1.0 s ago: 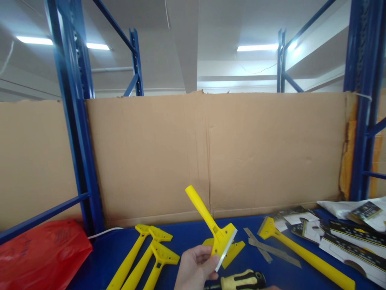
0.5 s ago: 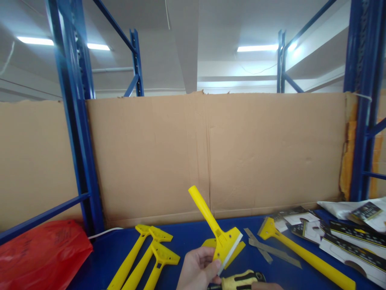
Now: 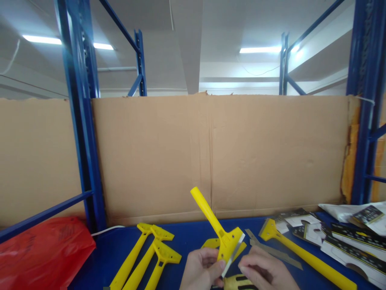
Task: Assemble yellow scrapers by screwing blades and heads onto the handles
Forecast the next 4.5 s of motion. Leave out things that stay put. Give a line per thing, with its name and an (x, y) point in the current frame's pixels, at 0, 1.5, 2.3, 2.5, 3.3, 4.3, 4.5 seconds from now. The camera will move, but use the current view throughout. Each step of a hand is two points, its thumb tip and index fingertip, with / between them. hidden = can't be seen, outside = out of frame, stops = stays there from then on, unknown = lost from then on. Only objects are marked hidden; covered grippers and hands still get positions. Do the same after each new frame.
yellow scraper with metal blade: (220, 231) (219, 231) (199, 223) (198, 225) (201, 226) stops
yellow and black screwdriver: (238, 283) (238, 283) (241, 268) (249, 241) (240, 255) (235, 257) (235, 257)
left hand: (230, 260)/(226, 259) (228, 255)/(227, 256) (213, 244)/(207, 243) (212, 244)/(206, 244) (217, 247)/(208, 247) (211, 248)/(205, 248) (212, 248)/(206, 248)
right hand: (239, 263)/(237, 274) (226, 248)/(230, 257) (253, 270)/(243, 262) (255, 244)/(252, 241) (246, 258)/(239, 256) (255, 265)/(242, 243) unknown

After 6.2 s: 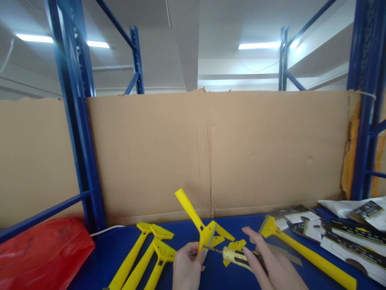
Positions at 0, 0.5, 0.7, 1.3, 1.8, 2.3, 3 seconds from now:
right hand: (250, 249)/(241, 226) (250, 248)/(241, 226) (250, 251)/(242, 225) (250, 255)/(239, 235) (250, 255)/(240, 235) (250, 252)/(242, 232) (251, 254)/(241, 227)

